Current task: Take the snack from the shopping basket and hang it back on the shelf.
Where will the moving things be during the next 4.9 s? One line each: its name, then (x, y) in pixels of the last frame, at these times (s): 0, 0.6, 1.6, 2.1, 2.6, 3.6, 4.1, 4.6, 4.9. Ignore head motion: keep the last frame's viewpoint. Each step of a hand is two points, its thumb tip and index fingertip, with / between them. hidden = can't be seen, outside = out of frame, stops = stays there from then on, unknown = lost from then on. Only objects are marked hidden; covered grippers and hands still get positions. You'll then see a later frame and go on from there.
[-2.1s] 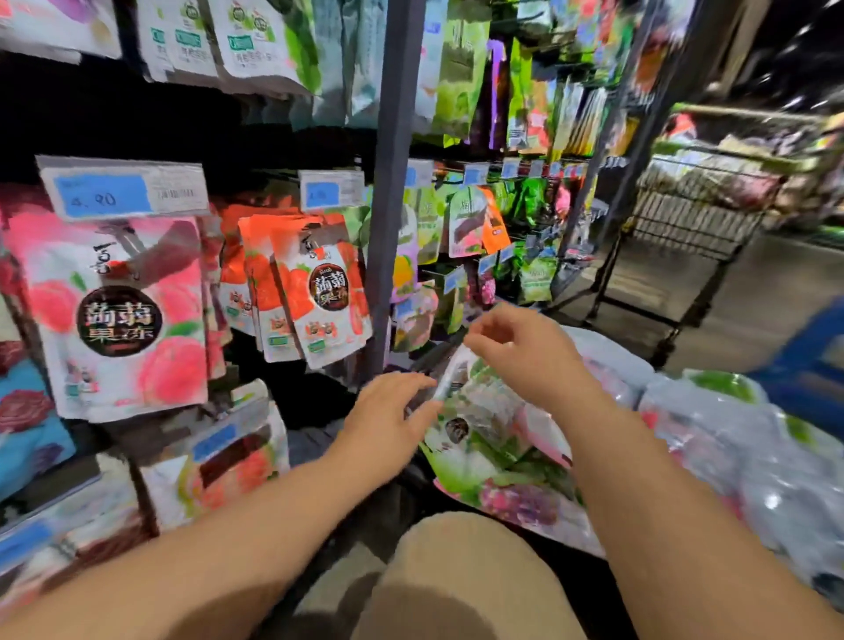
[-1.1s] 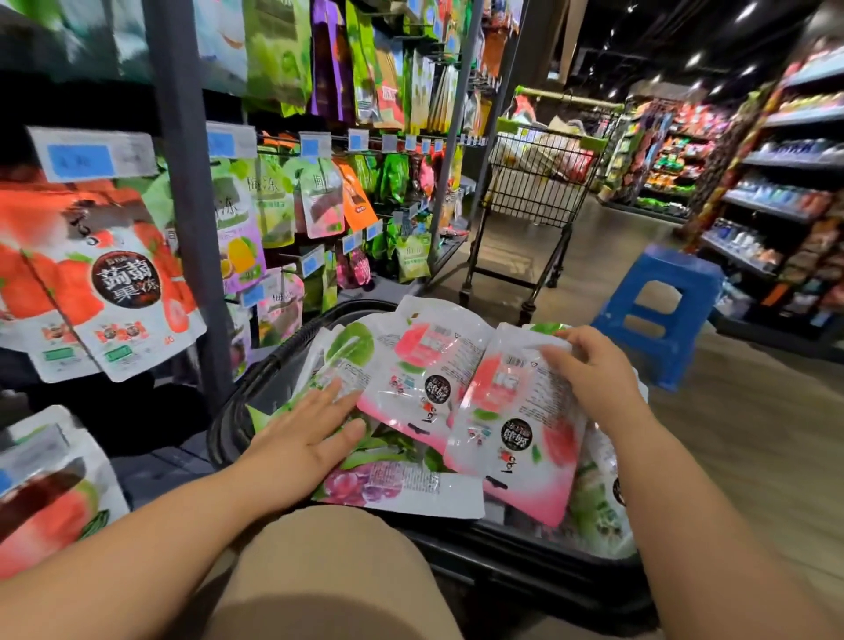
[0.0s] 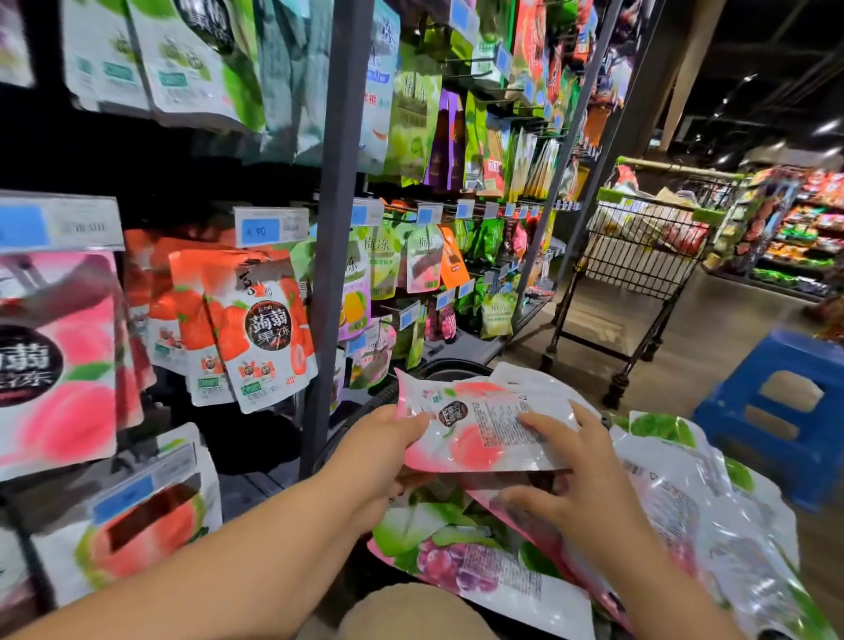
pink peach jelly pouch: (483, 424) (474, 414) (461, 452) (466, 463) (466, 461) (451, 459) (397, 436) (365, 414) (361, 413)
pink peach jelly pouch: hidden hidden (643, 547) (637, 548) (609, 488) (546, 448) (530, 429) (552, 404) (550, 365)
left hand: (429, 422)/(438, 422) (394, 356)/(421, 384) (486, 495)/(485, 482) (488, 509)/(488, 492) (488, 507)/(485, 491) (480, 497)/(473, 486) (432, 458)/(433, 452) (388, 440)/(390, 433) (386, 440)/(386, 436)
right hand: (487, 502)/(507, 420) (528, 414)/(510, 396) (666, 535)/(681, 530) (612, 510)/(677, 464) (654, 416)/(664, 437) (547, 533)/(548, 426) (535, 486)/(558, 410) (582, 421)/(568, 392) (588, 389)/(562, 385)

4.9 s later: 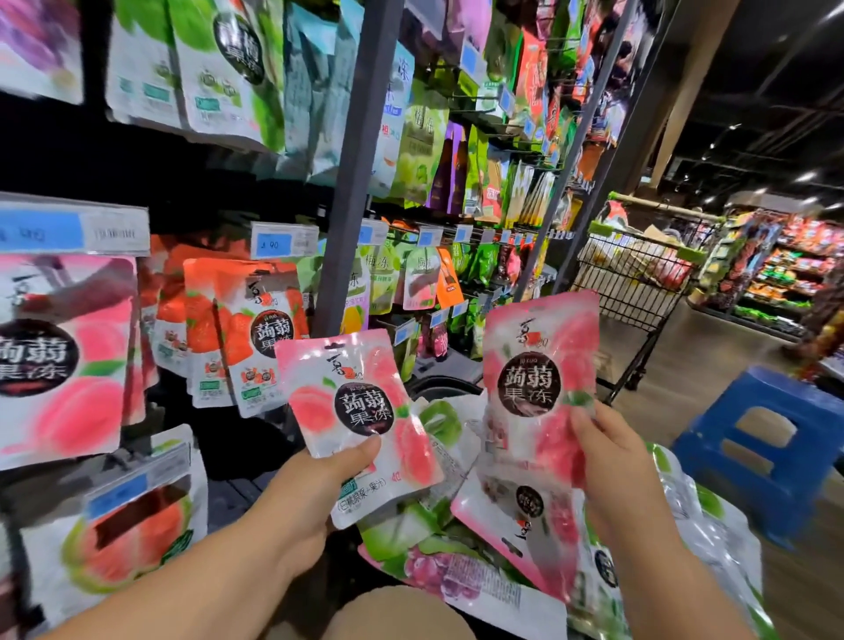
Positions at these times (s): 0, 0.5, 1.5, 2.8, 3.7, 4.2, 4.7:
pink peach jelly pouch: (359, 422) (310, 407) (30, 436) outside (143, 379) (123, 379) (116, 373)
pink peach jelly pouch: (538, 387) (378, 389) (113, 390) (75, 366) outside hidden hidden
left hand: (381, 449)/(381, 446) (345, 416)/(351, 410) (8, 473)/(34, 441) outside (80, 408)/(85, 401) (48, 380)/outside (66, 361)/outside
right hand: (572, 411)/(548, 406) (411, 387)/(394, 395) (128, 401)/(139, 385) (125, 378)/(160, 369) (123, 372)/(149, 353) (109, 393)/(103, 352) (105, 407)/(99, 327)

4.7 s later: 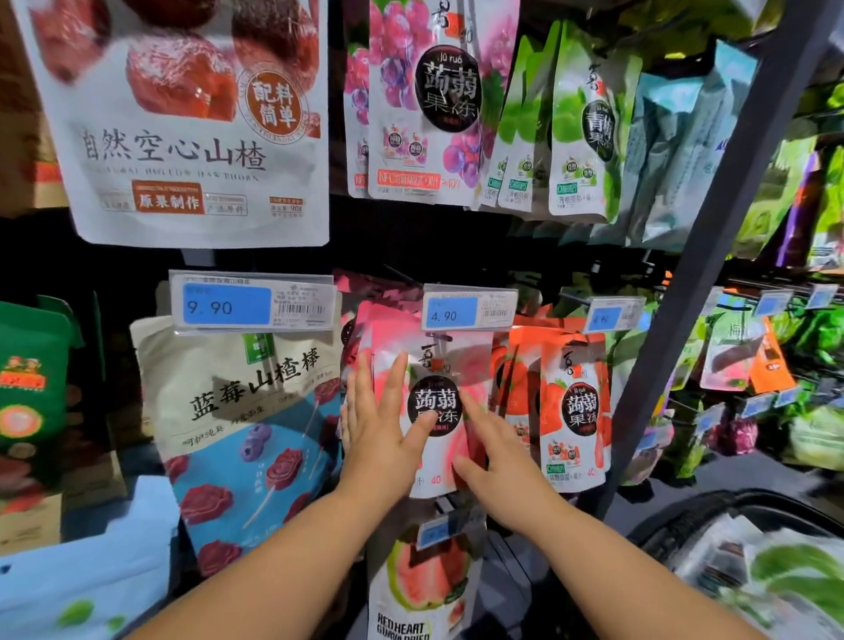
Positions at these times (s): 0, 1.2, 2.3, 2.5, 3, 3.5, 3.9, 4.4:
pink peach jelly pouch: (429, 409) (425, 389) stops
left hand: (433, 409)/(401, 350) (544, 510)/(520, 449) outside outside outside outside outside outside
right hand: (451, 454)/(455, 383) (560, 443)/(553, 406) outside outside outside outside outside outside

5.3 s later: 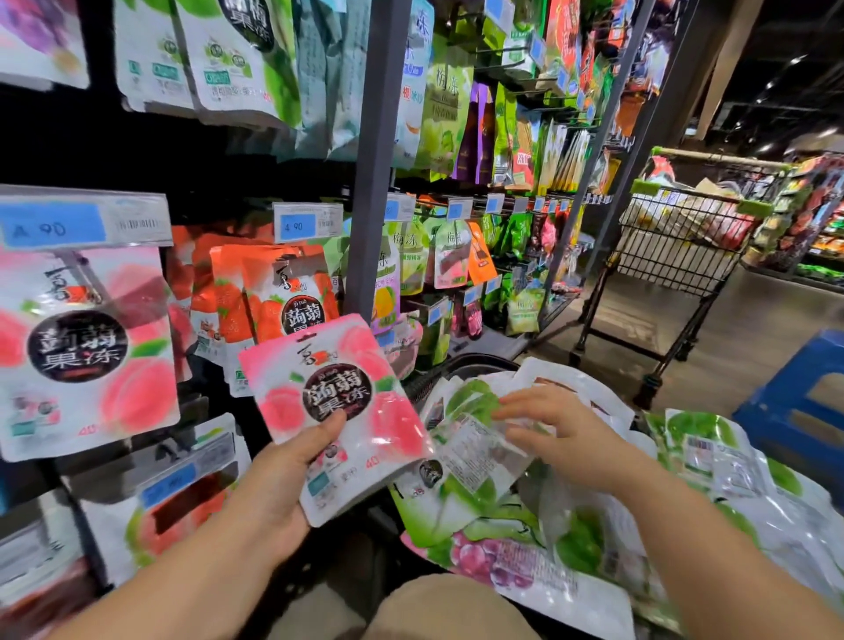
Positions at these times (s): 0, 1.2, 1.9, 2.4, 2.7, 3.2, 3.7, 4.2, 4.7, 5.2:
pink peach jelly pouch: (339, 413) (260, 459) outside outside (38, 438) (80, 376) (78, 367) (79, 365) (43, 360) (43, 360)
green plum jelly pouch: (462, 455) (435, 366) (149, 475) (169, 471) (235, 390) (240, 377) (247, 379) (252, 357) (232, 335) (253, 291)
left hand: (349, 421)/(360, 422) (275, 475)/(287, 470) (65, 471)/(86, 464) (55, 455)/(81, 465) (72, 428)/(67, 419) (98, 376)/(82, 381) (86, 353)/(59, 388) (85, 443)/(16, 406) (246, 381)/(249, 354) (265, 351)/(263, 319)
right hand: (501, 428)/(483, 418) (494, 345)/(487, 369) (150, 429)/(187, 423) (186, 512)/(206, 414) (227, 446)/(270, 362) (240, 435)/(278, 355) (248, 425)/(281, 355) (250, 407)/(287, 341) (250, 360)/(283, 321) (276, 322)/(298, 282)

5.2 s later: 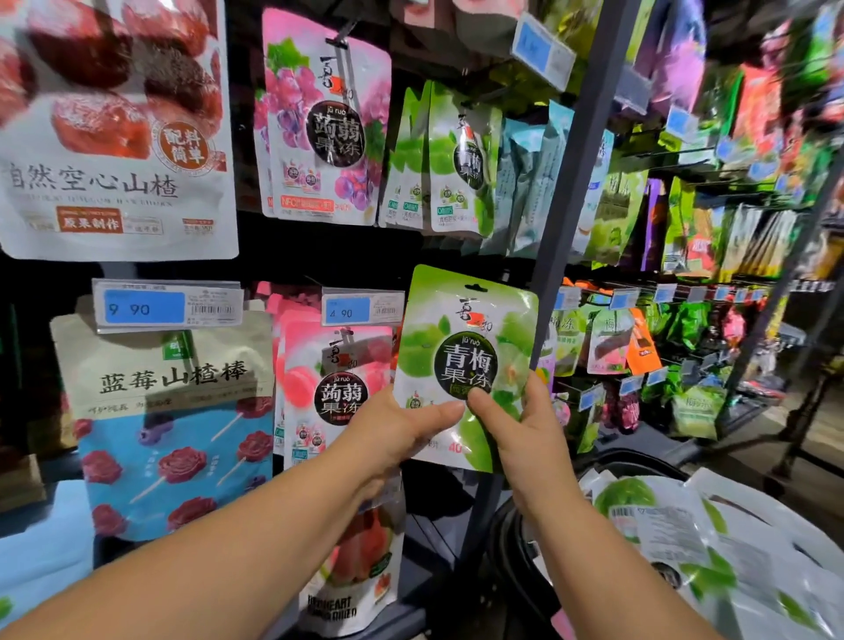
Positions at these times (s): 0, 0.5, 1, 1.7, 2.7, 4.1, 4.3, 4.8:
green plum jelly pouch: (464, 368) (490, 218) (508, 144) (484, 148) (502, 222) stops
green plum jelly pouch: hidden hidden hidden hidden hidden (773, 633) (771, 638) (756, 555)
left hand: (461, 413)/(460, 388) (491, 258)/(484, 255) (498, 173)/(494, 187) (492, 156)/(472, 176) (537, 350)/(522, 364) (609, 562)/(590, 527) stops
right hand: (471, 392)/(489, 363) (497, 272)/(521, 240) (513, 198)/(525, 166) (497, 191)/(503, 163) (572, 319)/(560, 328) (752, 632)/(765, 616) (766, 607)/outside (709, 586)/(712, 597)

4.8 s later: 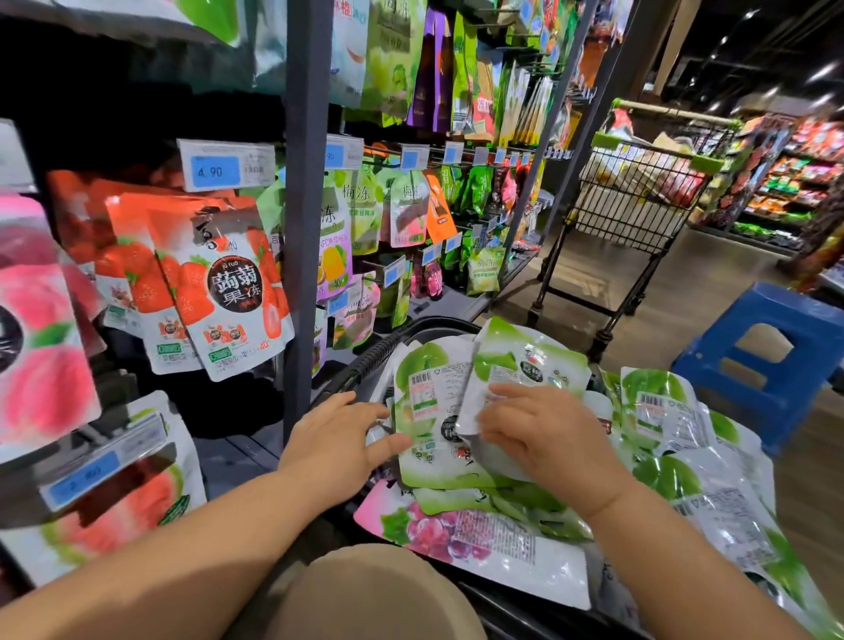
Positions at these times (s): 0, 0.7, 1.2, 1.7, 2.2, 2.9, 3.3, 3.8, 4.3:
green plum jelly pouch: (521, 385) (542, 398) (538, 398) (527, 360) (487, 363) (501, 416) (453, 379) (432, 366) (435, 363)
green plum jelly pouch: (732, 538) (732, 538) (732, 538) (732, 538) (732, 538) (730, 560) (709, 527) (681, 404) (561, 399)
left hand: (409, 432)/(392, 402) (410, 431)/(393, 414) (411, 431)/(394, 415) (419, 413)/(393, 401) (509, 397)/(503, 387) (519, 455)/(504, 417) (500, 421)/(470, 380) (471, 389)/(436, 350) (465, 398)/(440, 368)
right hand: (487, 424)/(490, 430) (468, 441)/(507, 389) (512, 420)/(511, 436) (568, 362)/(568, 375) (553, 378)/(560, 385) (691, 500)/(746, 491) (729, 447)/(752, 489) (743, 346)/(735, 373) (629, 397)/(635, 398)

